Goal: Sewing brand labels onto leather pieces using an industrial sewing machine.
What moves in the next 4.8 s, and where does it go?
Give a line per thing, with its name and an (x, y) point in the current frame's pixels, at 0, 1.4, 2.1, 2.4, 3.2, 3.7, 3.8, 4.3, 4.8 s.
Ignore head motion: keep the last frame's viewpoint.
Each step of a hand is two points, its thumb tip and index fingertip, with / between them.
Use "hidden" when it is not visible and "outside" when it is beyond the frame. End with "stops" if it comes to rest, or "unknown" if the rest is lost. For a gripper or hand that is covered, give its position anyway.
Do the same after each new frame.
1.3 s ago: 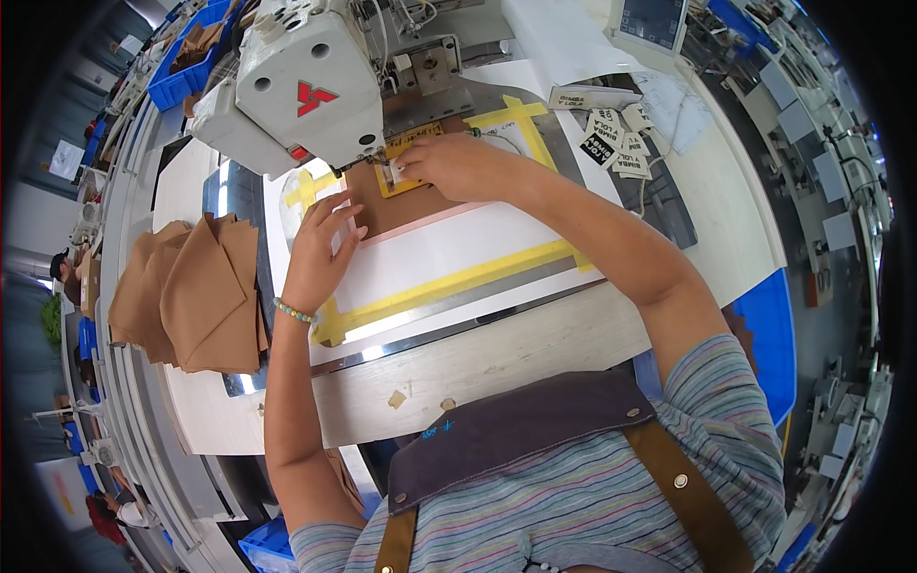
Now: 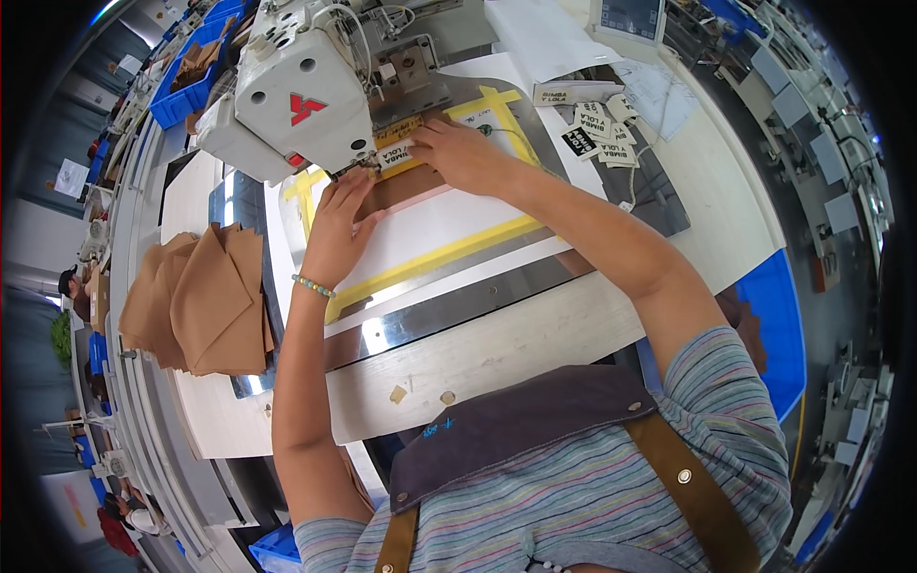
brown leather piece: (404, 180) (402, 194) (395, 177) (388, 182) (404, 196) (370, 218) (362, 235) (302, 278) (295, 302)
white brand label: (397, 153) (372, 180) (361, 164) (362, 170) (362, 170) (377, 214) (366, 236) (283, 271) (281, 298)
left hand: (378, 214)/(370, 179) (371, 216)/(377, 187) (360, 192)/(365, 168) (320, 195)/(315, 177) (356, 203)/(353, 199) (373, 239)/(369, 230) (358, 271)/(354, 258) (245, 323)/(242, 313) (242, 340)/(236, 330)
right hand: (435, 160)/(414, 152) (461, 162)/(435, 153) (461, 158)/(437, 149) (458, 162)/(435, 156) (449, 172)/(429, 170) (442, 147)/(418, 134) (436, 148)/(417, 136) (361, 216)/(361, 203) (366, 234)/(373, 221)

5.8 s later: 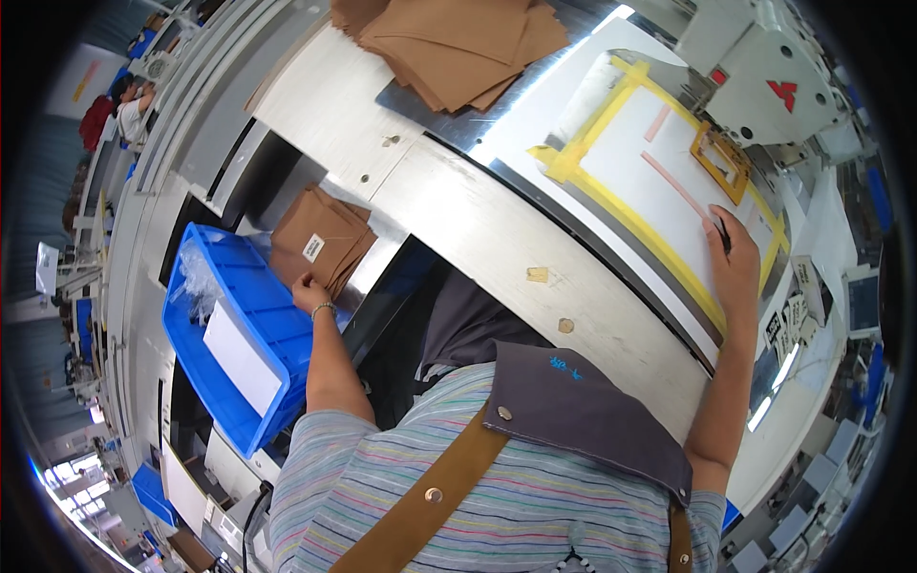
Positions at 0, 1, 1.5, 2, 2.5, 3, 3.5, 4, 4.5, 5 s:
brown leather piece: (444, 29) (444, 29) (458, 21) (456, 16) outside (595, 86) (598, 91) (636, 103) (706, 173) (698, 175)
black thread snips: (724, 233) (728, 248) (730, 256) (724, 251) (723, 252) (718, 249) (606, 179) (648, 184) (719, 266) (704, 285)
left hand: (309, 281)/(306, 273) (500, 52)/(502, 18) (504, 45)/(503, 39) (474, 57)/(476, 49) outside (619, 147)/(629, 131) (536, 146)/(543, 136) (563, 116)/(582, 110) (623, 150)/(640, 145) (613, 177)/(644, 155)
right hand: (709, 222)/(716, 209) (790, 302)/(786, 285) (724, 247)/(726, 231) (721, 246)/(726, 228) (719, 246)/(725, 228) (716, 249)/(720, 229) (629, 175)/(630, 167) (666, 185)/(667, 179) (725, 272)/(727, 254) (708, 277)/(715, 242)

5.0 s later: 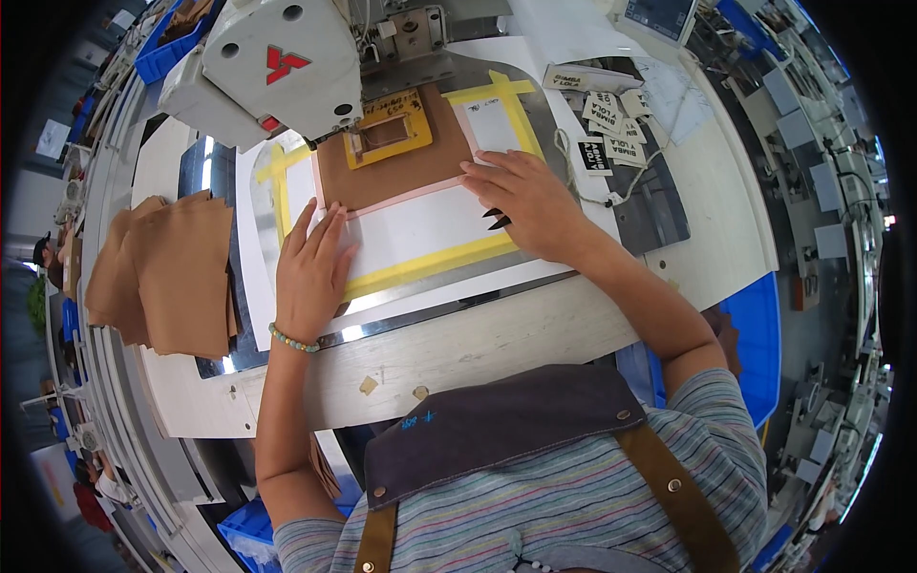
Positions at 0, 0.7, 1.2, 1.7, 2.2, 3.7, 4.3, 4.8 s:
white brand label: hidden hidden hidden hidden hidden (485, 148) (411, 162) (389, 138)
black thread snips: (499, 219) (501, 217) (500, 220) (496, 222) (500, 220) (568, 127) (457, 121) hidden
left hand: (346, 251)/(342, 211) (345, 246)/(340, 199) (344, 249)/(344, 210) (338, 253)/(334, 213) (345, 251)/(327, 199) (389, 219)/(399, 187) (369, 200)/(367, 182) (377, 183)/(374, 152)
right hand: (496, 207)/(466, 180) (495, 209)/(467, 174) (492, 209)/(470, 178) (487, 212)/(469, 184) (494, 211)/(472, 182) (515, 150)/(506, 137) (424, 148)/(425, 145) (399, 121)/(402, 126)

